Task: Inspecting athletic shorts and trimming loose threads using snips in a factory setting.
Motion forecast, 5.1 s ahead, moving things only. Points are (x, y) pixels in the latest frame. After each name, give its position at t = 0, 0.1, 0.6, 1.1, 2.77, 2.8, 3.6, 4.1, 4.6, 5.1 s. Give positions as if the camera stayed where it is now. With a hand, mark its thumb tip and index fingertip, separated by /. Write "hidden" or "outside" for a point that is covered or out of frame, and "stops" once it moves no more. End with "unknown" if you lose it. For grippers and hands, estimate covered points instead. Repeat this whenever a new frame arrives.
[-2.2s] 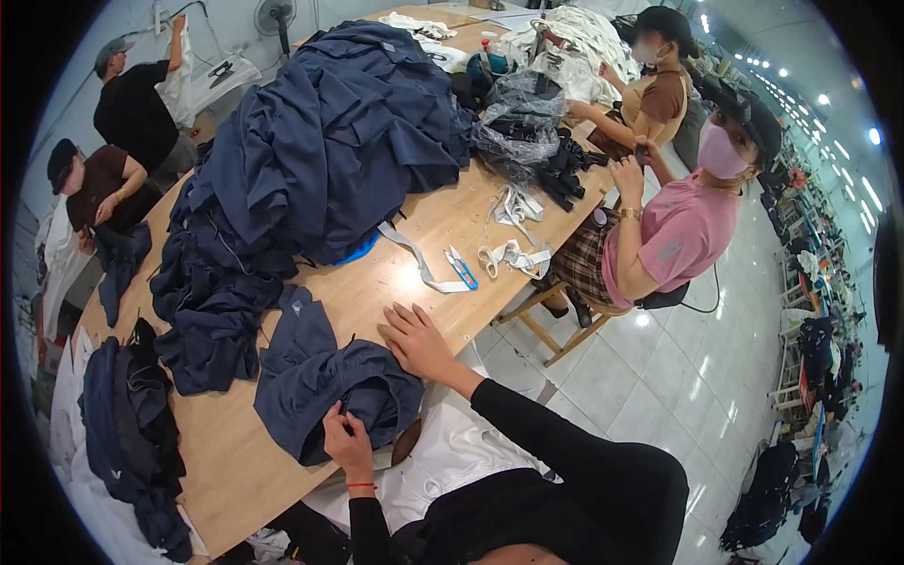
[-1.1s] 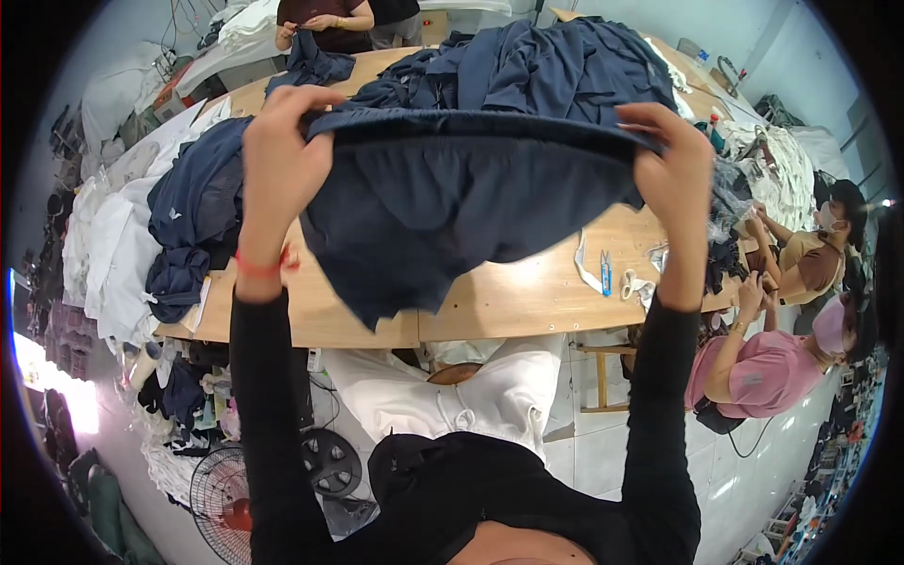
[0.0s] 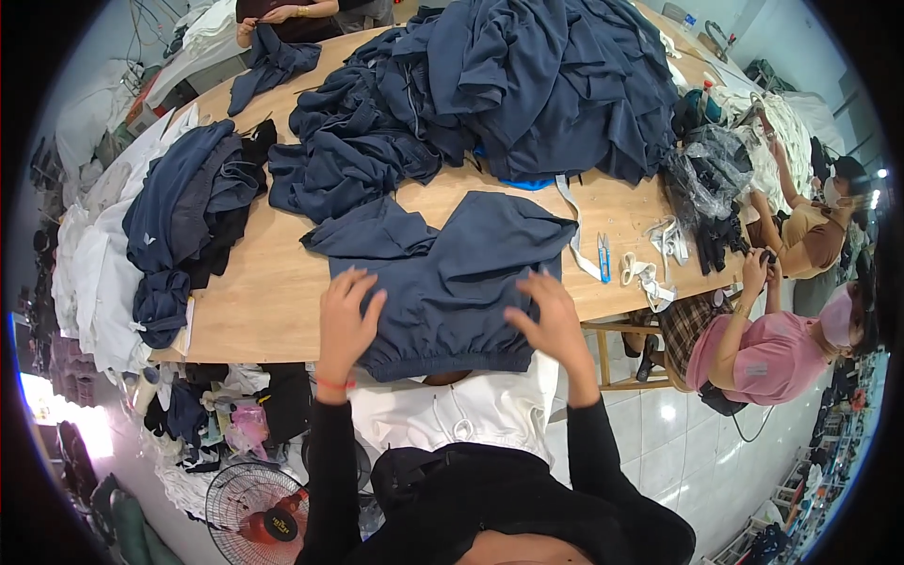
navy athletic shorts: (444, 294) (446, 295) (455, 288) (464, 267) (455, 275) (458, 274) (458, 275) (452, 279) (441, 264) (441, 264)
left hand: (383, 300)/(371, 279) (385, 265)/(377, 245) (412, 254)/(405, 229) (431, 239)/(429, 211) (429, 240)/(428, 214) (429, 241)/(428, 214) (431, 240)/(427, 217) (410, 270)/(402, 244) (358, 361)/(346, 350) (390, 367)/(382, 362)
right hand: (511, 313)/(521, 276) (511, 263)/(527, 233) (528, 233)/(541, 211) (427, 304)/(427, 312) (553, 284)/(539, 266) (539, 253)/(533, 237) (513, 273)/(525, 253) (517, 257)/(527, 238) (580, 332)/(590, 317) (582, 270)/(587, 262)

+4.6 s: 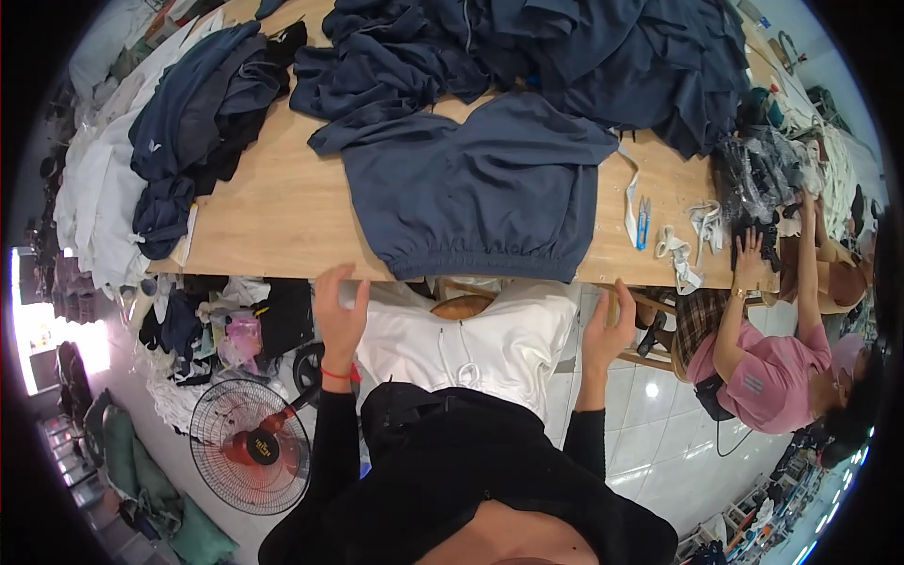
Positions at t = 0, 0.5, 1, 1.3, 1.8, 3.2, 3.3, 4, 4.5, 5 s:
navy athletic shorts: (473, 191) (473, 191) (476, 192) (478, 194) (496, 209) (451, 178) (458, 175) (474, 187) (486, 183) (472, 189)
left hand: (365, 283)/(354, 270) (399, 295)/(391, 288) (398, 272)/(389, 250) (404, 242)/(402, 214) (483, 259)/(471, 213) (498, 205)/(502, 183) (508, 218)/(510, 199) (482, 223)/(474, 196) (485, 232)/(481, 199) (486, 229)/(484, 219)
right hand: (604, 294)/(617, 281) (624, 231)/(631, 225) (559, 274)/(566, 255) (578, 258)/(574, 242) (574, 231)/(580, 248) (592, 178)/(598, 168) (567, 188)/(570, 172) (525, 262)/(531, 256) (505, 203)/(509, 207) (616, 241)/(615, 236)

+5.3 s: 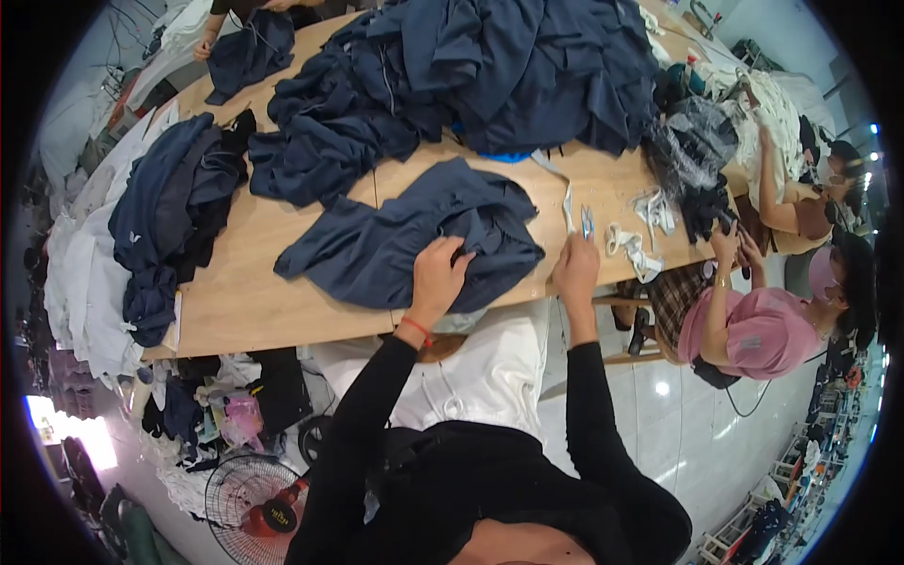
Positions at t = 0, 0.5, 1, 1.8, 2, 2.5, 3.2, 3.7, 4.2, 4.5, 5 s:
navy athletic shorts: (421, 230) (419, 243) (414, 255) (405, 258) (403, 254) (429, 244) (431, 254) (418, 251) stops
blue thread snips: (586, 226) (577, 247) (607, 263) (526, 256) (500, 254) (525, 254) (560, 254) (543, 276) (533, 290) (528, 289) (484, 300)
long white fabric strip: (568, 194) (560, 208) (570, 224) (552, 236) stops
left hand: (470, 249)/(462, 238) (426, 276)/(429, 250) (439, 304)/(430, 280) (435, 302)/(419, 275) (436, 311)/(423, 293) (400, 284)/(386, 257) (387, 273)/(378, 246) (470, 295)/(470, 279) (465, 293)/(466, 294) (451, 283)/(455, 289) (448, 283)/(452, 291)
right hand: (567, 249)/(571, 233) (579, 259)/(584, 242) (595, 269)/(595, 255) (543, 243)/(544, 246) (484, 244)/(491, 244) (557, 207)/(558, 208) (541, 243)/(541, 253) (515, 284)/(517, 275) (504, 298)/(510, 288) (503, 290)/(507, 283) (477, 306)/(497, 291)

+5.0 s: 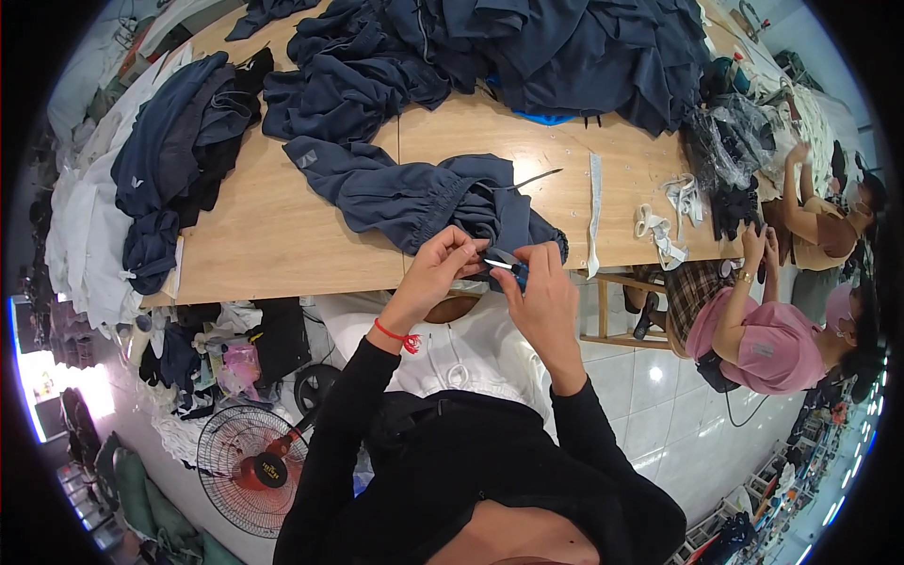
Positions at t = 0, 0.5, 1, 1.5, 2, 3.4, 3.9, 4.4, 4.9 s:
blue thread snips: (508, 267) (510, 260) (508, 256) (578, 239) (560, 255) (552, 261) (519, 265) (508, 259) (496, 266)
left hand: (469, 244)/(473, 251) (474, 252)/(476, 258) (472, 256)/(471, 262) (466, 246)/(458, 219) (494, 260)/(495, 249) (473, 267)/(470, 253) (466, 269)/(458, 249) (455, 260)/(446, 243) (458, 260)/(454, 253)
right hand: (499, 272)/(521, 258) (504, 267)/(516, 256) (507, 263)/(518, 256) (554, 223)/(565, 220) (517, 246)/(538, 220) (533, 250)/(530, 228) (499, 270)/(498, 267) (479, 265)/(481, 250) (501, 268)/(492, 250)

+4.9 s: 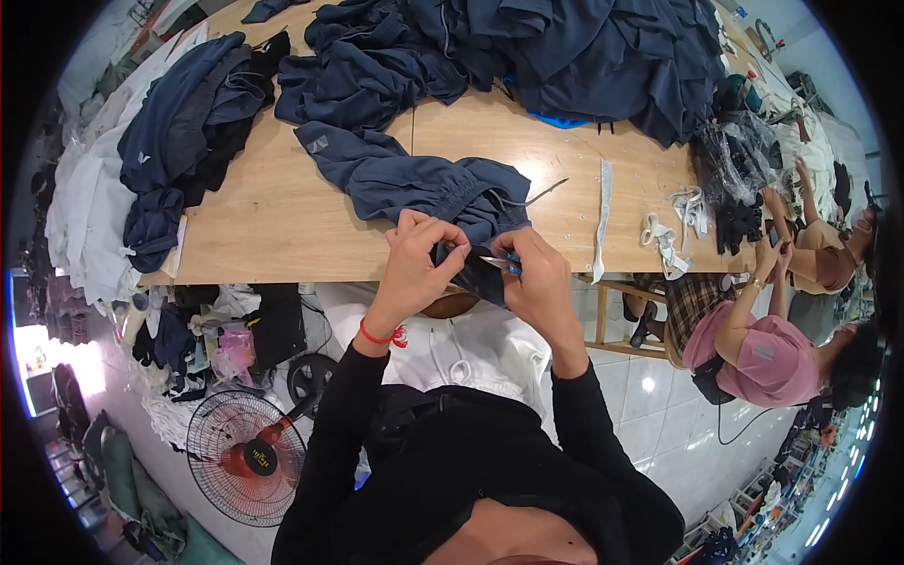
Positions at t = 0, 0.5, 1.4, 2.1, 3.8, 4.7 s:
blue thread snips: (506, 263) (537, 258) (511, 271) (524, 260) (530, 241) (584, 195)
left hand: (467, 255)/(464, 248) (461, 243)/(460, 237) (444, 226)/(441, 224) (464, 236)/(463, 222) (447, 224)/(451, 240) (442, 264)/(454, 248)
right hand: (510, 265)/(502, 247) (508, 247)/(513, 227) (502, 273)/(497, 257) (511, 258)/(507, 242) (497, 235)/(496, 237) (516, 263)/(525, 255)

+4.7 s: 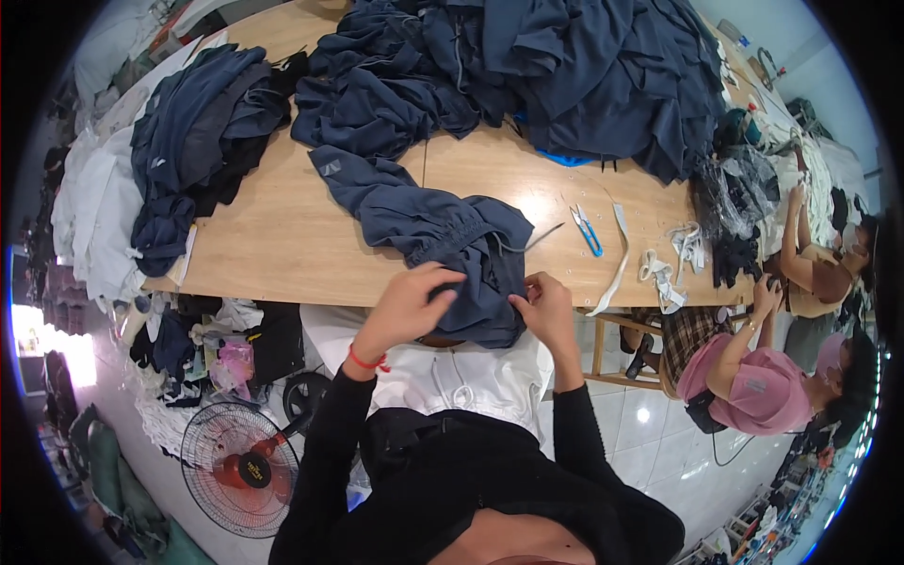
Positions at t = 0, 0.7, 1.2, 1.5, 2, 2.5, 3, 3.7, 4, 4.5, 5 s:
navy athletic shorts: (445, 237) (425, 217) (430, 231) (433, 227) (428, 227) (408, 220) (409, 221) (434, 230) (441, 240) (469, 247) (482, 251)
left hand: (448, 295)/(460, 280) (442, 294)/(455, 277) (439, 305)/(436, 290) (437, 302)/(430, 293) (454, 314)/(451, 309) (402, 275)/(401, 268) (380, 280)/(369, 264) (413, 292)/(411, 286) (448, 316)/(445, 299) (366, 291)/(352, 279) (370, 283)/(351, 271)
right hand: (518, 296)/(526, 289) (506, 279)/(490, 261) (524, 277)/(517, 262) (530, 289)/(535, 278) (515, 260)/(517, 268) (500, 270)/(512, 267) (497, 286)/(510, 269) (513, 292)/(518, 276) (497, 280)/(490, 278) (581, 243)/(573, 237) (584, 255)/(576, 230)

